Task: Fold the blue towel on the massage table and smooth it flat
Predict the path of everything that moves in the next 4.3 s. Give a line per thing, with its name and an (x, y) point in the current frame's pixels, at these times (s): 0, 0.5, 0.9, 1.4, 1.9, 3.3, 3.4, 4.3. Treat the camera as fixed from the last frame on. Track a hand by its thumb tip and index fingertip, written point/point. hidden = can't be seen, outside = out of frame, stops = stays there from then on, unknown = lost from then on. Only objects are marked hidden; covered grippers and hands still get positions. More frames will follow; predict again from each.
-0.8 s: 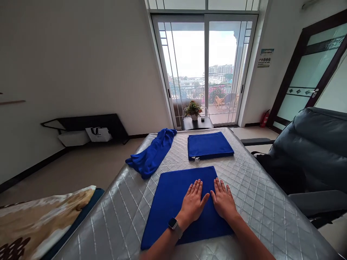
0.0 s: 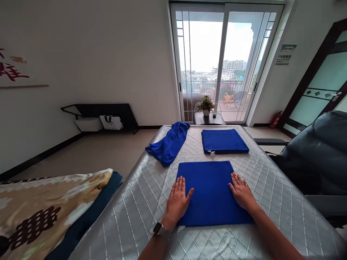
left hand: (192, 190)/(185, 178) (190, 191)/(181, 178) (227, 200)/(220, 183) (230, 201)/(223, 184) (187, 208)/(180, 191) (242, 235)/(238, 208) (234, 232)/(231, 207) (186, 231)/(178, 210)
right hand: (230, 185)/(231, 175) (235, 201)/(236, 188) (235, 201)/(236, 188) (235, 202)/(235, 189) (236, 203)/(236, 189) (237, 213)/(237, 198) stops

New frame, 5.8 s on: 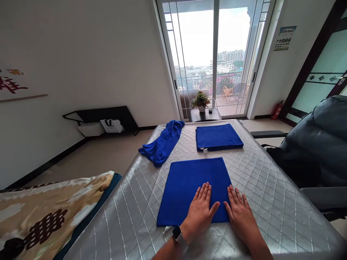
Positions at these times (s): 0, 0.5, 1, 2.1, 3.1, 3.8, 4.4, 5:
left hand: (216, 205)/(212, 186) (181, 203)/(173, 188) (182, 204)/(174, 189) (225, 187)/(219, 173) (182, 181)/(174, 171) (181, 181)/(174, 171) (196, 175)/(190, 165) (212, 168)/(208, 159)
right hand: (225, 204)/(227, 189) (226, 204)/(228, 189) (226, 199)/(226, 186) (220, 178)/(221, 168) (220, 176)/(221, 168) (218, 167)/(220, 158) stops

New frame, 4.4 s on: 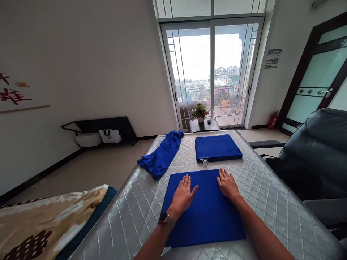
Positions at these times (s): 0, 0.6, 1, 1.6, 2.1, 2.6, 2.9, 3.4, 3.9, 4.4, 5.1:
left hand: (196, 187)/(190, 177) (212, 179)/(208, 170) (188, 181)/(183, 173) (182, 181)/(177, 174) (182, 182)/(176, 174) (183, 181)/(174, 174) (201, 177)/(194, 169) (214, 181)/(209, 172) (185, 183)/(179, 174) (186, 183)/(179, 174) (180, 185)/(180, 174)

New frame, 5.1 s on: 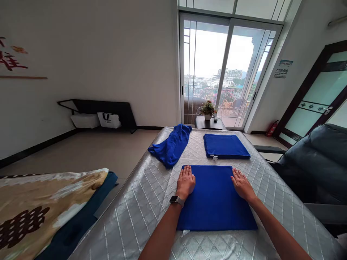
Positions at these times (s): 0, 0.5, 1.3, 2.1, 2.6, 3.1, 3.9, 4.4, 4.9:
left hand: (192, 175)/(191, 165) (192, 175)/(190, 166) (237, 184)/(231, 174) (191, 186)/(184, 175) (192, 187)/(185, 175) (191, 186)/(184, 175) (234, 198)/(229, 184) (193, 200)/(187, 185) (193, 200)/(187, 185)
right hand: (232, 178)/(232, 170) (231, 182)/(232, 173) (232, 182)/(231, 173) (232, 182)/(232, 173) (236, 188)/(234, 178) (235, 196)/(235, 185) (235, 198)/(235, 186) unknown

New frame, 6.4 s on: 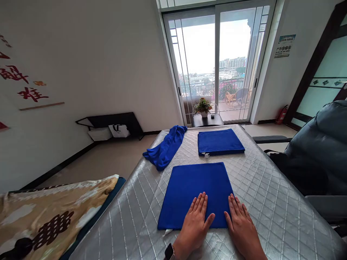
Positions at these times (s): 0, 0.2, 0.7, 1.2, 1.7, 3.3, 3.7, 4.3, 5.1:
folded blue towel: (198, 193) (198, 193) (198, 193) (197, 195) (197, 196) (225, 198) (217, 119) (217, 139) (218, 141)
left hand: (212, 217)/(208, 196) (191, 216)/(188, 198) (172, 223)/(173, 206) (173, 230)/(174, 226) (177, 232)/(175, 224) (161, 171)/(168, 161) (187, 103)/(189, 104) (200, 150)/(203, 150) (206, 154)/(208, 147)
right hand: (226, 213)/(228, 198) (226, 213)/(228, 198) (226, 214)/(227, 200) (234, 227)/(234, 227) (235, 221)/(232, 224) (290, 174)/(274, 163) (250, 96)/(245, 96) (241, 146)/(237, 145) (233, 150)/(232, 144)

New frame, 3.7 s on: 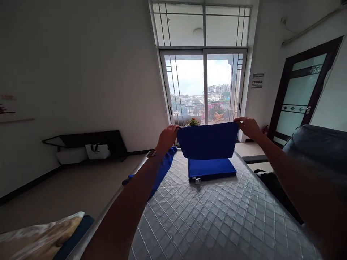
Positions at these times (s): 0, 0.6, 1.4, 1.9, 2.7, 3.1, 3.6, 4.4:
folded blue towel: (208, 142) (209, 161) stops
left hand: (179, 127)/(181, 128) (192, 174)/(195, 175) (198, 179)/(200, 171) (202, 182)/(201, 174) (210, 185)/(208, 174) (209, 184)/(207, 174) (203, 181)/(199, 174) (158, 184)/(156, 185)
right hand: (237, 121)/(233, 121) (234, 168)/(229, 167) (226, 173)/(224, 166) (222, 176)/(221, 167) (211, 183)/(209, 173) (222, 175)/(223, 168) unknown

